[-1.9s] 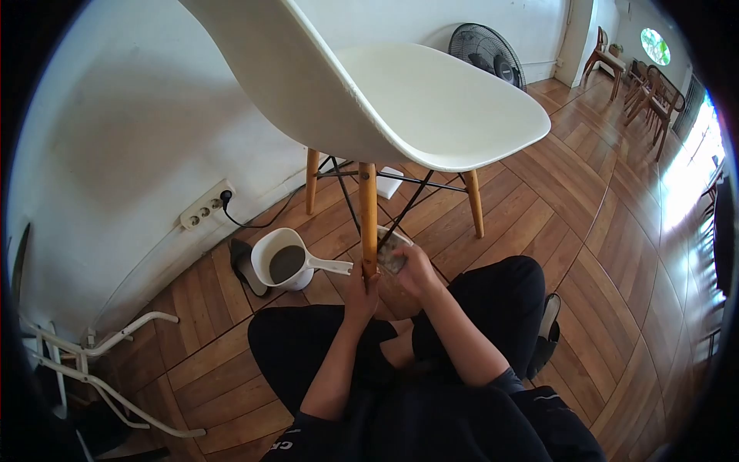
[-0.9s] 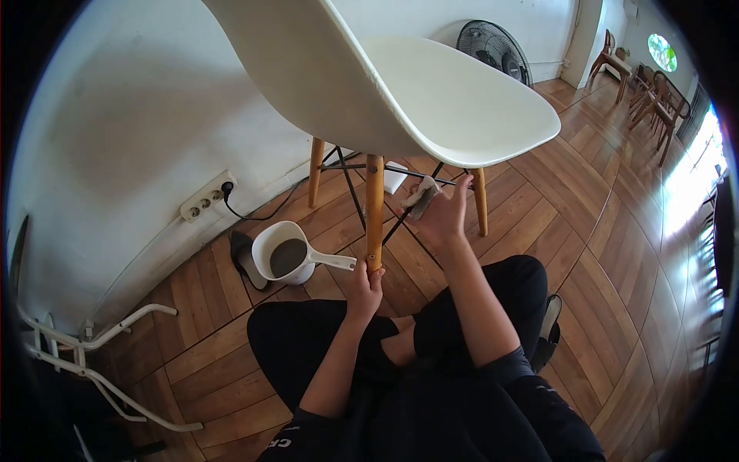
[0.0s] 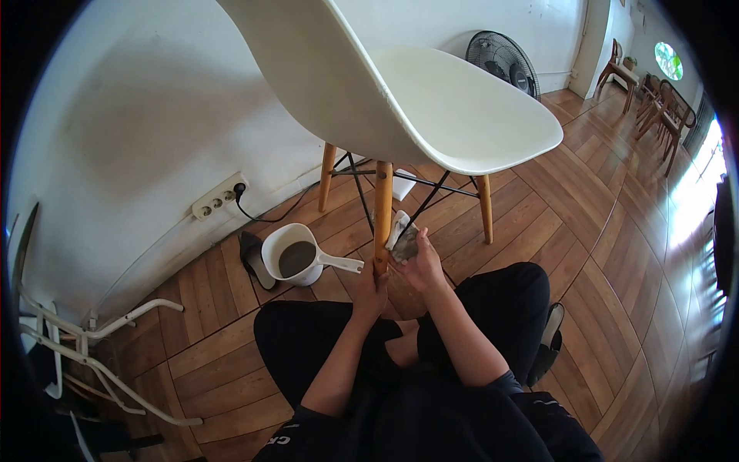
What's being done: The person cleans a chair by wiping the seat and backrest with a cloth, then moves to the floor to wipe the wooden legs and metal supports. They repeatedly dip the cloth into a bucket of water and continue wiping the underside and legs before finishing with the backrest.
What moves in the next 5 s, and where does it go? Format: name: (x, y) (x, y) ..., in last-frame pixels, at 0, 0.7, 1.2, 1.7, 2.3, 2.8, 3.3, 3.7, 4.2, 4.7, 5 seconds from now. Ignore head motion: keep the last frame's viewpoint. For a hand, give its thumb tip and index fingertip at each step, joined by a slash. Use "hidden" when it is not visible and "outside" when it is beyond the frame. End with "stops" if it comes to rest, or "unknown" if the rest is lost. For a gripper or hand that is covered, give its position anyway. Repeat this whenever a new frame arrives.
small dirty white cloth: (403, 237) (479, 188) (448, 188) (430, 189) (406, 191) (402, 195) (407, 192) (423, 194) (471, 205) (463, 201) (444, 201)
right hand: (425, 224)/(403, 223) (472, 184)/(492, 168) (439, 180)/(451, 164) (440, 151)/(447, 142) (418, 198)/(420, 164) (403, 179)/(408, 169) (412, 182)/(414, 169) (422, 183)/(426, 172) (471, 197)/(477, 183) (468, 199)/(465, 186) (453, 195)/(448, 181)

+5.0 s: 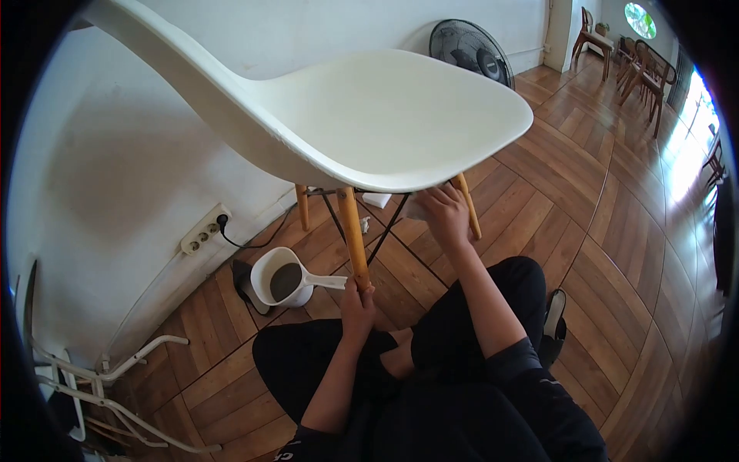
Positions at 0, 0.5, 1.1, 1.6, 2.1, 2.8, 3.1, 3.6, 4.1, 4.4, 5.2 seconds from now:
small dirty white cloth: (417, 207) (440, 204) (410, 189) (448, 229) (367, 235) (343, 224) (358, 267) (359, 284) (392, 292) (366, 280) (437, 237)
left hand: (371, 285)/(359, 275) (370, 284)/(358, 276) (372, 283)/(360, 276) (370, 285)/(360, 272) (351, 286)/(338, 271) (340, 290)/(334, 279) (340, 287)/(334, 275) (335, 285)/(328, 272) (330, 290)/(328, 279) (332, 288)/(332, 280) (360, 259)/(341, 235)
right hand: (425, 200)/(418, 186) (446, 198)/(443, 185) (424, 163)/(427, 157) (457, 223)/(455, 208) (367, 247)/(374, 200) (356, 238)/(335, 213) (374, 275)/(348, 259) (375, 293)/(351, 277) (388, 301)/(374, 288) (362, 296)/(362, 264) (435, 241)/(434, 221)

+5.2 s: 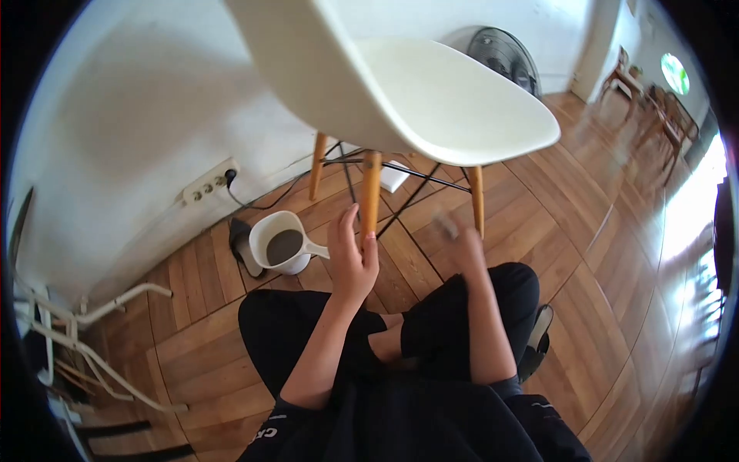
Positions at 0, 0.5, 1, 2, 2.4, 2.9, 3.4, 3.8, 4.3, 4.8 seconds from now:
small dirty white cloth: (446, 228) (462, 196) (476, 164) (473, 166) (472, 167) (479, 172) (478, 181) (477, 189) (479, 232) (498, 166)
left hand: (373, 232)/(359, 204) (413, 236)/(414, 207) (430, 221)/(434, 191) (438, 181)/(439, 168) (434, 180)/(436, 169) (444, 183)/(439, 166) (446, 185)/(439, 166) (441, 184)/(438, 166) stops
right hand: (444, 231)/(446, 212) (465, 155)/(479, 132) (471, 167)/(481, 161) (465, 137)/(467, 132) (481, 148)/(461, 155) (481, 173)/(481, 162) (474, 185)/(479, 174) (467, 198)/(478, 179) (473, 239)/(472, 224) (480, 172)/(488, 152)

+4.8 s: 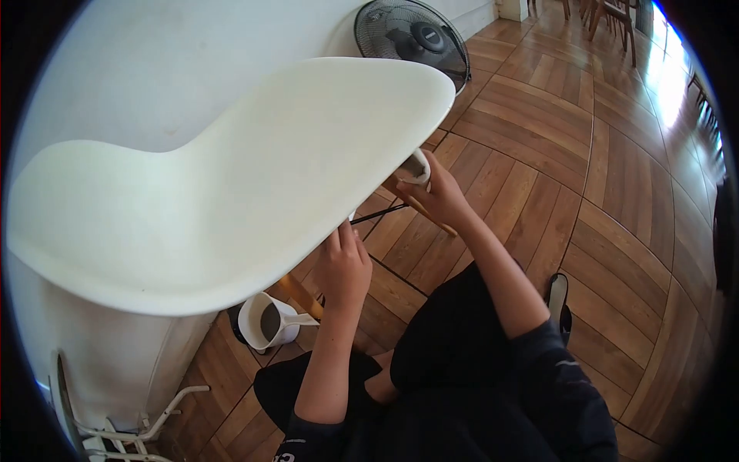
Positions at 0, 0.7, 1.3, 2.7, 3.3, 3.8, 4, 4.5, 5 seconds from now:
white chair with wooden legs: (266, 201) (263, 203) (265, 213) (278, 167) (269, 166) (249, 186) (258, 191) (254, 188) (245, 196)
small dirty white cloth: (415, 169) (410, 171) hidden hidden hidden hidden hidden hidden (405, 189)
left hand: (352, 230)/(340, 212) (305, 297)/(280, 286) (312, 303)/(288, 292) (272, 253)/(265, 242) (263, 235)/(257, 226) (244, 259)/(253, 249) (312, 272)/(298, 262) (341, 284)/(325, 287) (314, 304)/(292, 298)
right hand: (394, 191)/(397, 158) (401, 167)/(395, 161) (420, 186)/(412, 193) (403, 221)/(399, 209) (365, 233)/(361, 233) (354, 261)/(348, 246) (390, 216)/(385, 205) (409, 160)/(411, 146) (402, 182)/(401, 169)

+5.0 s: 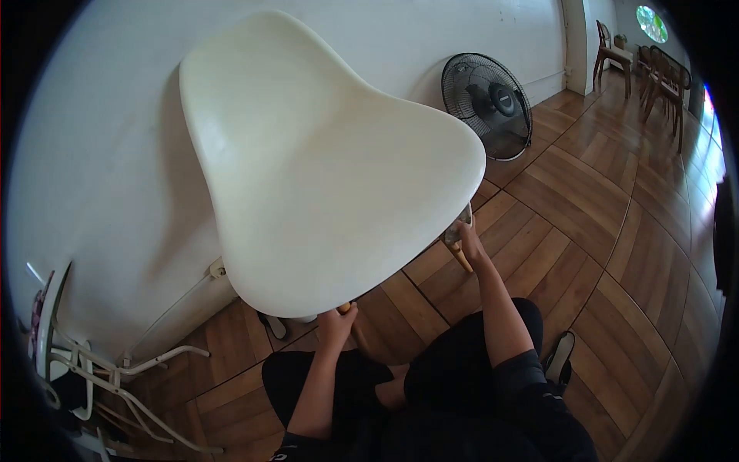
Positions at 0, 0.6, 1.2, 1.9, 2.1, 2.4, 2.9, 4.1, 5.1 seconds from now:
white chair with wooden legs: (329, 191) (316, 208) (332, 235) (332, 235) (332, 235) (332, 235) (332, 235) (332, 235) (318, 197)
small dirty white cloth: (460, 225) (450, 252) (337, 277) (378, 274) (419, 243) (422, 235) hidden (452, 264) (437, 267)
left hand: (356, 301)/(338, 291) (329, 309)/(308, 292) (332, 334)/(309, 318) (322, 338)/(302, 320) (342, 339)/(330, 318) (365, 344)/(358, 323) (392, 342)/(390, 321) (331, 324)/(301, 309) (329, 336)/(310, 317)
right hand: (460, 219)/(459, 209) (447, 261)/(453, 237) (358, 287)/(328, 277) (382, 282)/(367, 267) (425, 226)/(430, 207) (426, 230)/(424, 215) (393, 217)/(399, 203) (460, 259)/(451, 261) (439, 266)/(443, 256)

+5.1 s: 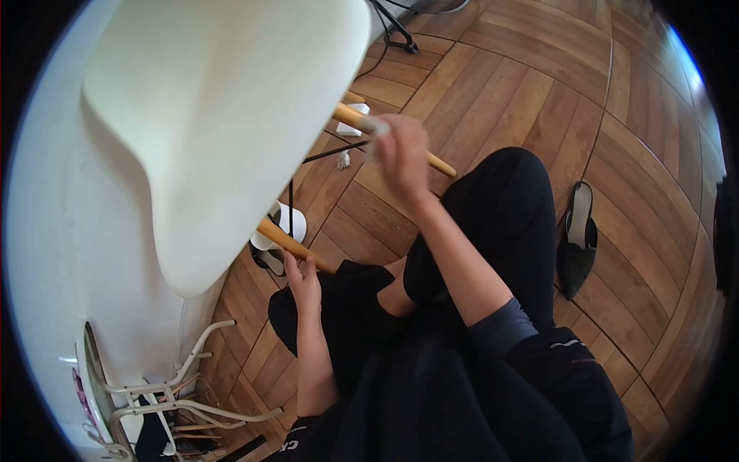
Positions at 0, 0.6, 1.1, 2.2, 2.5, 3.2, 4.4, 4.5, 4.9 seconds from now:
white chair with wooden legs: (237, 121) (218, 132) (219, 130) (222, 132) (224, 133) (228, 136) (250, 127) (254, 126) (259, 114)
small dirty white cloth: (376, 133) (330, 145) (293, 158) (293, 159) (291, 228) (334, 149) hidden hidden hidden
left hand: (308, 255)/(285, 243) (304, 255)/(287, 238) (311, 256)/(288, 239) (310, 254)/(290, 238) (312, 251)/(293, 236) (311, 249)/(288, 237) (289, 249)/(274, 234) (290, 252)/(274, 235) (289, 241)/(265, 224)
right hand: (378, 131)/(380, 119) (252, 180)/(253, 179) (292, 167)/(294, 150) (294, 177)/(282, 165) (296, 237)/(290, 231) (343, 154)/(335, 144) (351, 98)/(340, 102) (356, 97)/(345, 102) (363, 102)/(354, 103)

